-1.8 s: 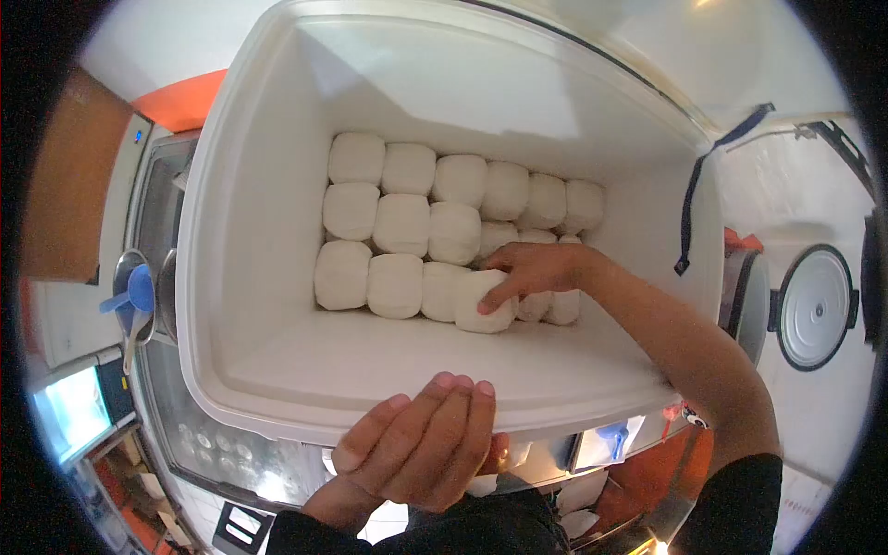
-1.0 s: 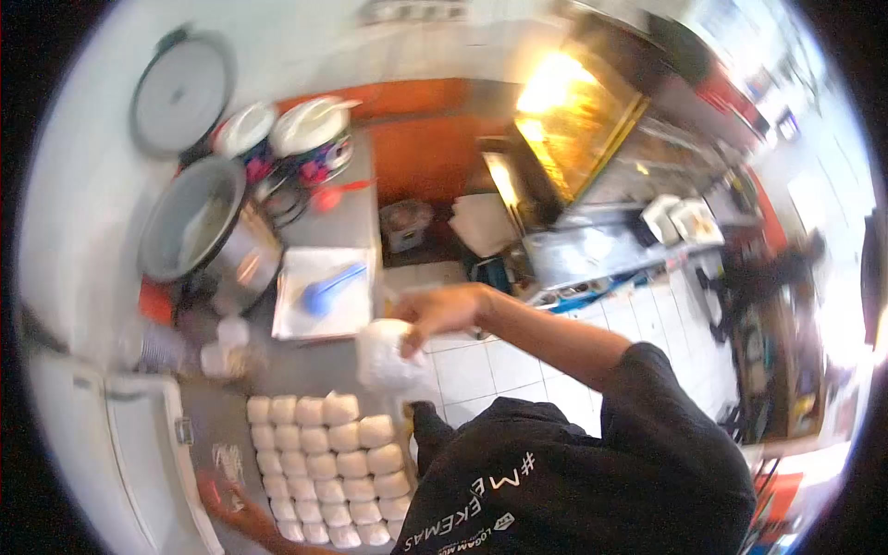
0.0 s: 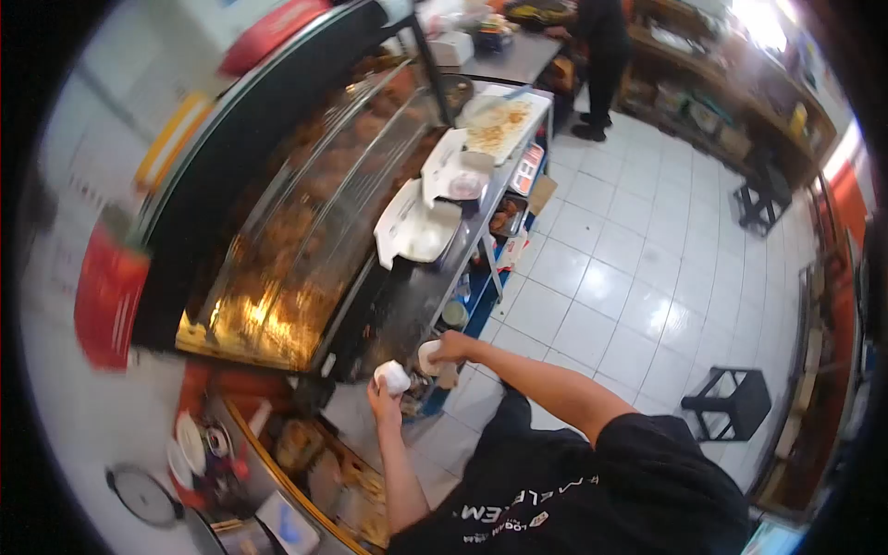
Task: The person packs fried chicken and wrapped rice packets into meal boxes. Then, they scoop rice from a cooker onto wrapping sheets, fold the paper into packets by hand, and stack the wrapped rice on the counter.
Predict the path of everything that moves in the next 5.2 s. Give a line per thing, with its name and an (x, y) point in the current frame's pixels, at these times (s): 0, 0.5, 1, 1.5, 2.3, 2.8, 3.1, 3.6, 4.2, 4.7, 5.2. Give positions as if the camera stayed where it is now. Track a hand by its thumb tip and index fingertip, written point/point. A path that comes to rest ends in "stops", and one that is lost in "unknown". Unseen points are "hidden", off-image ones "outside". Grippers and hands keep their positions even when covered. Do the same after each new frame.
wrapped rice packet: (431, 357) (404, 313) stops
wrapped rice packet: (393, 377) (380, 345) stops
red and cream meal box: hidden (498, 213) (481, 225) (516, 208) (589, 162) (535, 95) stops
red and cream meal box: hidden hidden hidden hidden (503, 197) (492, 147) (492, 149) (521, 151) (576, 228) (571, 226) (551, 131)
translucent plastic bowl: (487, 115) (487, 115) (487, 115) (487, 115) (487, 115) (487, 115) (487, 115) (483, 114) (554, 169) hidden hidden
left hand: (379, 374)/(377, 371) (434, 343)/(428, 342) (516, 300)/(509, 300) (452, 291)/(436, 289) (511, 192)/(505, 168) (515, 131)/(496, 113) (519, 128)/(491, 116) (544, 118)/(513, 108) (595, 191)/(558, 207) (583, 181)/(554, 215) (570, 113)/(539, 123)
right hand: (430, 362)/(442, 356) (474, 288)/(474, 287) (478, 234)/(490, 232) (525, 214)/(527, 223) (612, 157)/(604, 163) (542, 81)/(543, 87) (532, 85)/(532, 83) (498, 110)/(502, 126) (572, 160)/(581, 163) (520, 166)/(520, 168) (579, 103)/(534, 83)

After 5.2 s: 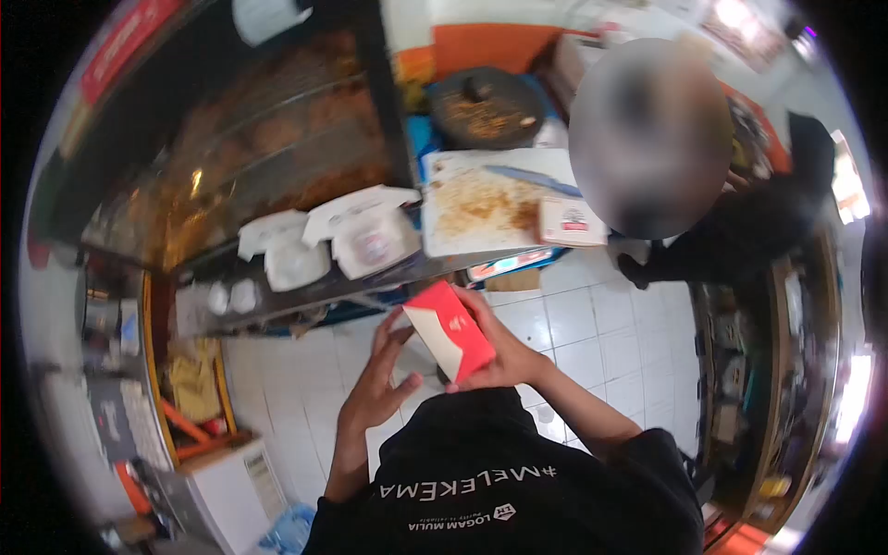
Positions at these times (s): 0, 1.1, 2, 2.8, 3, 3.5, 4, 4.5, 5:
wrapped rice packet: (244, 296) (244, 296) (244, 296) (244, 296) (244, 296) (240, 296) (263, 300) (450, 269) (548, 206)
wrapped rice packet: (218, 298) (218, 298) (218, 298) (218, 298) (218, 298) (218, 298) (218, 298) (234, 303) (415, 226)
red and cream meal box: (572, 221) (572, 221) (564, 216) (548, 212) (552, 195) (545, 203) stops
red and cream meal box: (450, 330) (476, 252) (457, 193) stops
left hand: (428, 380)/(411, 327) (438, 221)/(429, 207) (559, 222)/(562, 194) (521, 168)/(515, 145) (538, 164)/(527, 147) (272, 294)/(234, 296) (268, 304)/(244, 287) (237, 292)/(220, 297) (419, 240)/(430, 198)
right hand: (453, 386)/(456, 287) (564, 228)/(548, 211) (588, 230)/(591, 228) (599, 217)/(597, 213) (584, 212)/(587, 207) (564, 260)/(562, 258) (264, 304)/(278, 291) (455, 269)/(456, 259) (539, 209)/(550, 196)

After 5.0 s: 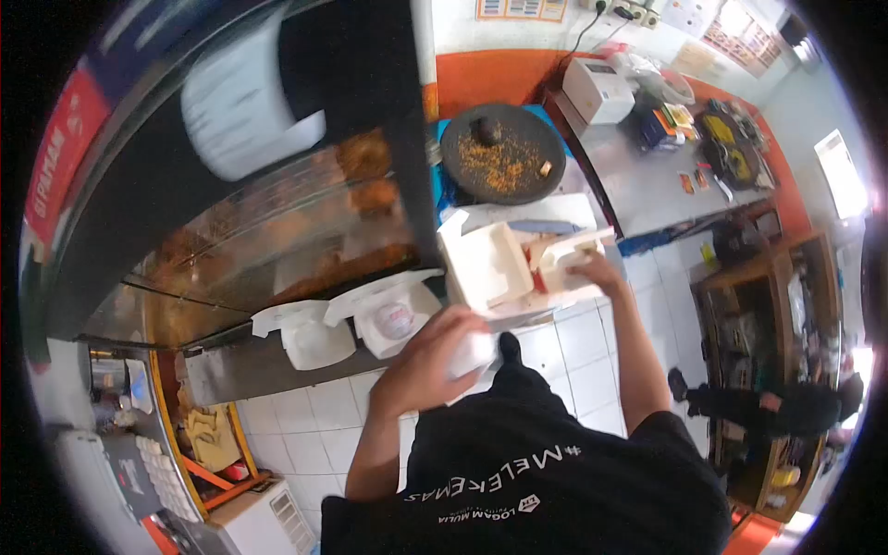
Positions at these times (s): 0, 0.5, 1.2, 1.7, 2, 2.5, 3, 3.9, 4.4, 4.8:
clear plastic glove: hidden hidden hidden hidden hidden hidden (352, 321) (347, 460) (338, 546) (361, 516)
left hand: (475, 369)/(485, 326) (496, 272)/(499, 256) (527, 464)/(524, 455) (558, 530)/(560, 530) (544, 532)/(546, 531) (511, 520)/(514, 519) (487, 517)/(490, 513) (346, 469)/(351, 459) (328, 552)/(322, 543) (345, 533)/(338, 519)
right hand: (566, 271)/(574, 252) (554, 258)/(557, 245) (559, 397)/(558, 397) (430, 433)/(428, 430) (364, 381)/(362, 374) (343, 313)/(337, 304) (348, 312)/(338, 305) (338, 452)/(337, 450) (341, 540)/(339, 541) (370, 496)/(370, 499)

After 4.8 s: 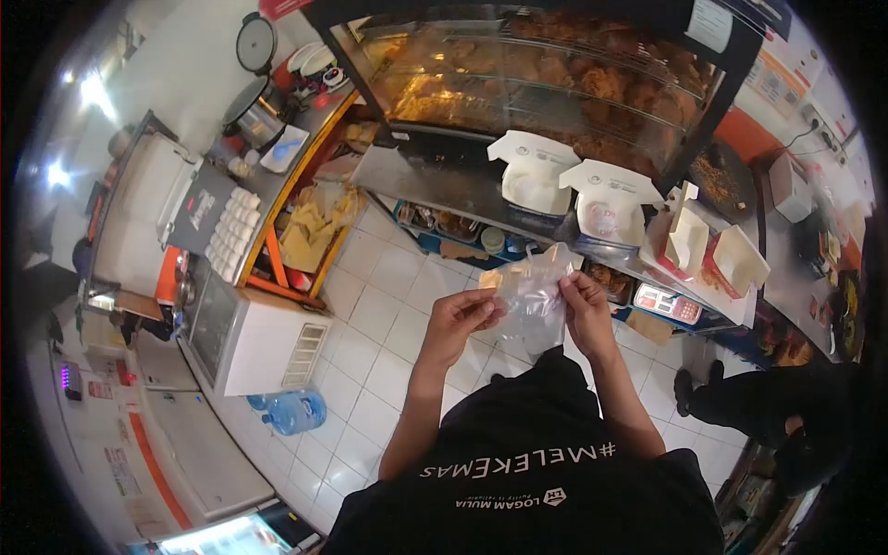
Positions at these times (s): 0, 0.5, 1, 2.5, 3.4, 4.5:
clear plastic glove: (530, 297) (589, 268) (619, 226) (677, 156) (725, 242) (621, 110)
sliding glass door: (610, 97) (610, 97) (610, 97) (576, 83) (560, 83) (531, 77)
left hand: (493, 307)/(495, 292) (593, 275)/(577, 267) (611, 224)/(607, 218) (612, 101)/(632, 94) (592, 111)/(605, 95) (564, 110)/(566, 86)
right hand: (563, 279)/(558, 283) (601, 263)/(604, 257) (625, 238)/(621, 231) (661, 135)/(669, 126) (707, 214)/(712, 213) (596, 104)/(600, 91)

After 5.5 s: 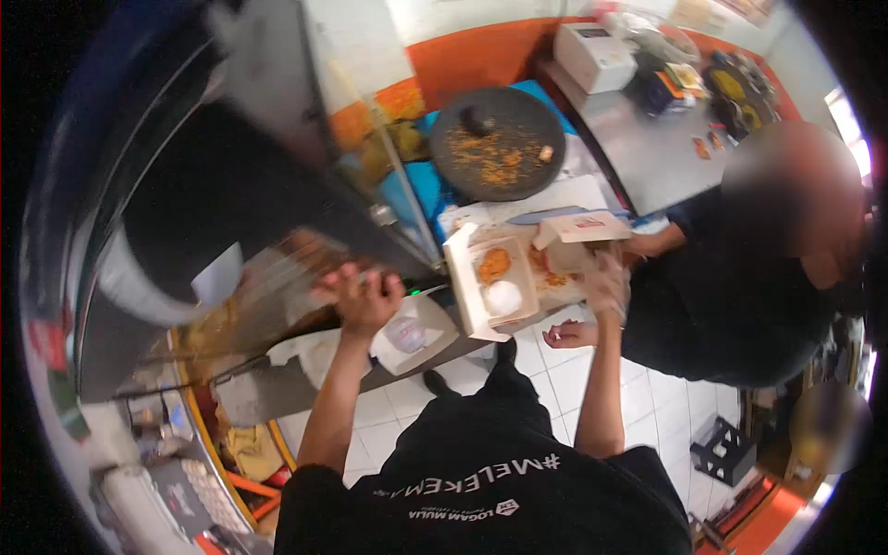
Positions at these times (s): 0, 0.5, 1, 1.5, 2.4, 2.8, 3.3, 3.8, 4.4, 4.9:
clear plastic glove: (606, 284) (481, 331) (410, 454) (339, 380) hidden hidden hidden hidden hidden hidden
sliding glass door: (298, 291) (266, 300) (266, 300) (266, 300) (266, 300) (266, 300) (266, 300) (266, 300) hidden hidden
left hand: (392, 277)/(372, 269) (441, 439)/(411, 414) (388, 459)/(376, 443) (330, 368)/(307, 357) (303, 360)/(290, 346) (291, 431)/(278, 422) (305, 496)/(304, 502) outside unknown
right hand: (588, 267)/(601, 257) (454, 309)/(495, 272) (393, 428)/(423, 386) (339, 532)/(349, 518) (437, 208)/(434, 195) (443, 178)/(449, 170) (226, 416)/(204, 294) (251, 383)/(269, 326) (126, 436)/(120, 428) (169, 439)/(164, 435)

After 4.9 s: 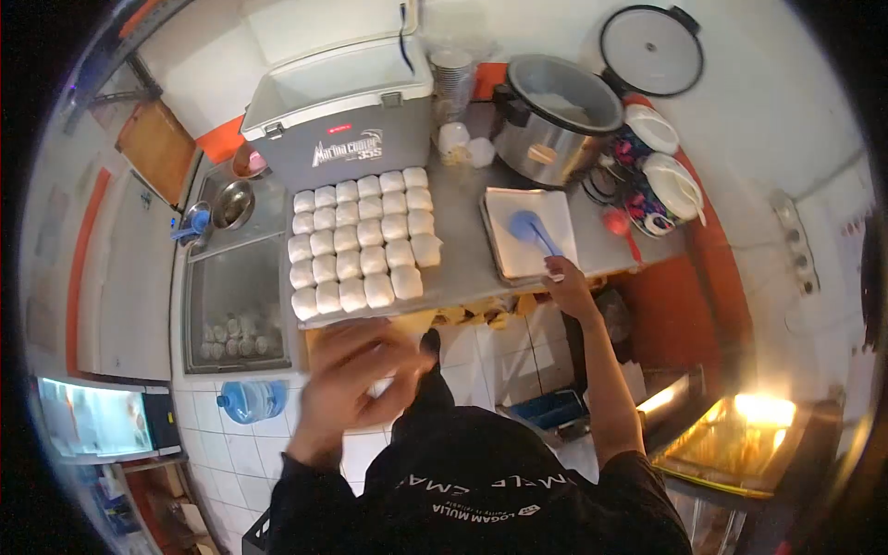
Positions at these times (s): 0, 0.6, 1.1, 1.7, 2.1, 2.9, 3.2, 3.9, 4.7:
blue rice scoop: (529, 229) (559, 163) (573, 128) (548, 164) (546, 143) (533, 153) (535, 158) (519, 152) (534, 141)
left hand: (402, 374)/(406, 360) (502, 136)/(494, 112) (539, 112)/(513, 66) stops
right hand: (548, 278)/(552, 260) (574, 125)/(569, 113) (579, 106)/(576, 99) (567, 127)/(562, 128) (567, 109)/(560, 106) (560, 119)/(555, 121) (561, 116)/(559, 124) (539, 119)/(544, 127) (561, 103)/(559, 112)

